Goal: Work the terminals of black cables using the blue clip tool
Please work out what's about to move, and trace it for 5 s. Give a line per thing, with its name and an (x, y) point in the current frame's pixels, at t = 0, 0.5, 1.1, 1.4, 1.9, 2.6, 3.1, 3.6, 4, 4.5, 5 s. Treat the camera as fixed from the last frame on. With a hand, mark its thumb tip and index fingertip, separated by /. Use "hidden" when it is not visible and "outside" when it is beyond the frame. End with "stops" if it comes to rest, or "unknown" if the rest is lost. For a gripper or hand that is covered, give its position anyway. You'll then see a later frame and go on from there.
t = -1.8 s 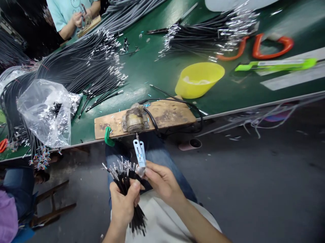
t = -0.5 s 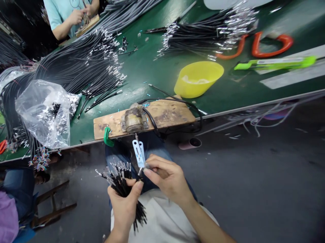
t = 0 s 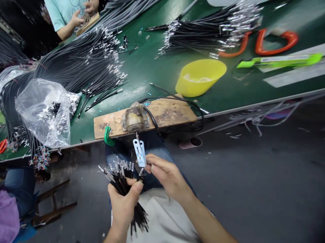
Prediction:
bundle of short black cables: (127, 194) (122, 185) (117, 176) (117, 182) (127, 191) (128, 192) (128, 189) (115, 186) (121, 179) (120, 188) (127, 192)
left hand: (138, 180)/(137, 185) (144, 188)/(143, 191) (139, 172)/(138, 175) (140, 180)/(139, 182) (143, 183)/(142, 187) (134, 177)/(142, 191) (138, 180)/(141, 186) (136, 181)/(134, 181) (139, 170)/(140, 172) (137, 180)/(137, 182) (140, 183)/(140, 189)
right hand: (144, 167)/(142, 174) (146, 174)/(152, 183) (133, 135)/(140, 152) (151, 135)/(147, 151) (135, 177)/(136, 184) (141, 173)/(143, 180) (147, 176)/(145, 182) (144, 138)/(135, 153) (142, 137)/(129, 145) (151, 150)/(144, 153) (139, 173)/(141, 184)

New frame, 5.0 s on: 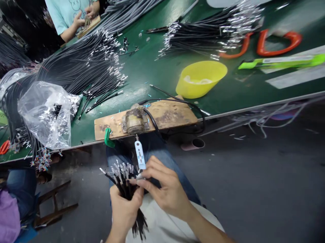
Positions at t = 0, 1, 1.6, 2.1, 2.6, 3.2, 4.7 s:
bundle of short black cables: (127, 194) (131, 196) (125, 193) (122, 190) (120, 184) (128, 192) (129, 192)
left hand: (141, 185)/(141, 192) (146, 185)/(142, 189) (136, 180)/(136, 183) (141, 184)/(135, 184) (139, 174)/(136, 175) (142, 182)/(147, 182) (140, 180)/(141, 189)
right hand: (139, 175)/(141, 186) (149, 175)/(144, 179) (143, 172)/(140, 174) (142, 150)/(142, 160) (138, 137)/(139, 154) (144, 172)/(145, 177) (146, 172)/(147, 177)

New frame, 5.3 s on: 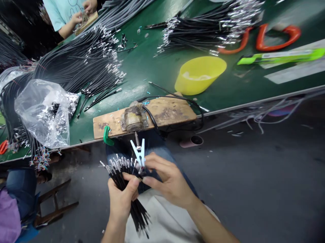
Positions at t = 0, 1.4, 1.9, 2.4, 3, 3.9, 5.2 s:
bundle of short black cables: (127, 189) (119, 179) (128, 190) (128, 189) (129, 191) (123, 187) (120, 186)
left hand: (135, 176)/(137, 185) (138, 172)/(136, 176) (142, 183)/(147, 185) (136, 177)/(140, 186) (143, 181)/(144, 188) (136, 177)/(135, 184) (137, 179)/(138, 176)
right hand: (142, 172)/(142, 175) (144, 136)/(151, 152) (145, 169)/(148, 178) (142, 172)/(138, 182) (145, 170)/(145, 179) (141, 174)/(140, 179) (152, 150)/(154, 161)

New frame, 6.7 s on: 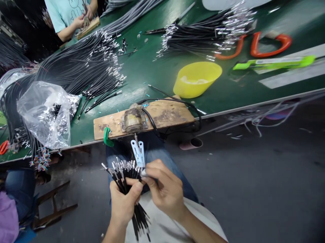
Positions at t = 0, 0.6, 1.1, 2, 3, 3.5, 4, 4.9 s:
bundle of short black cables: (128, 192) (117, 184) (119, 186) (130, 192) (128, 190) (128, 191) (127, 189) (119, 183)
left hand: (140, 180)/(142, 187) (138, 177)/(137, 178) (140, 182)/(140, 181) (137, 181)/(141, 188) (134, 176)/(135, 185) (135, 178)/(138, 187) (139, 182)/(139, 185) (140, 177)/(140, 177)
right hand: (143, 174)/(142, 181) (134, 137)/(135, 153) (153, 141)/(145, 150) (142, 172)/(142, 182) (149, 180)/(144, 185) (145, 174)/(146, 180) (144, 175)/(144, 183) (141, 134)/(141, 151)

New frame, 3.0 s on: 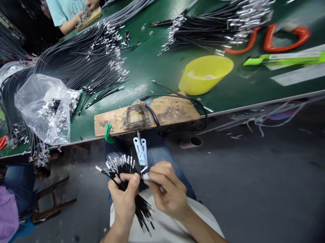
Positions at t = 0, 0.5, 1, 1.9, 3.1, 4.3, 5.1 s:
bundle of short black cables: (128, 188) (128, 189) (127, 187) (120, 180) (129, 191) (131, 190) (118, 185)
left hand: (135, 174)/(136, 183) (136, 176)/(138, 185) (140, 179)/(139, 183) (142, 175)/(141, 175) (148, 183)/(143, 191) (145, 182)/(139, 189) (140, 181)/(137, 179)
right hand: (150, 178)/(146, 183) (147, 172)/(148, 178) (146, 173)/(145, 181) (145, 131)/(143, 149) (138, 175)/(148, 184) (142, 168)/(147, 178) (145, 137)/(133, 147)

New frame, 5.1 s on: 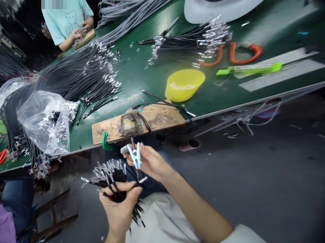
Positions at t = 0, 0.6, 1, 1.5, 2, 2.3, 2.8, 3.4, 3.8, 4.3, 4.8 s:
bundle of short black cables: (117, 191) (120, 189) (126, 197) (130, 201) (131, 202) (131, 203) (129, 197) (131, 195) (129, 198) (126, 193) (126, 193)
left hand: (138, 186)/(135, 185) (139, 182)/(137, 183) (135, 184)/(139, 186) (133, 185)/(140, 195) (133, 186)/(138, 195) (133, 186)/(139, 196) (143, 186)/(145, 195) (135, 178)/(139, 187) (135, 184)/(141, 197) (137, 183)/(140, 186) (137, 183)/(138, 187)
right hand: (138, 144)/(129, 154) (147, 145)/(137, 154) (145, 169)/(144, 176) (144, 171)/(143, 184) (145, 169)/(148, 184) (144, 169)/(148, 184) (132, 177)/(131, 178) (141, 174)/(140, 185) (139, 176)/(140, 182) (140, 176)/(143, 184) (141, 178)/(142, 184)

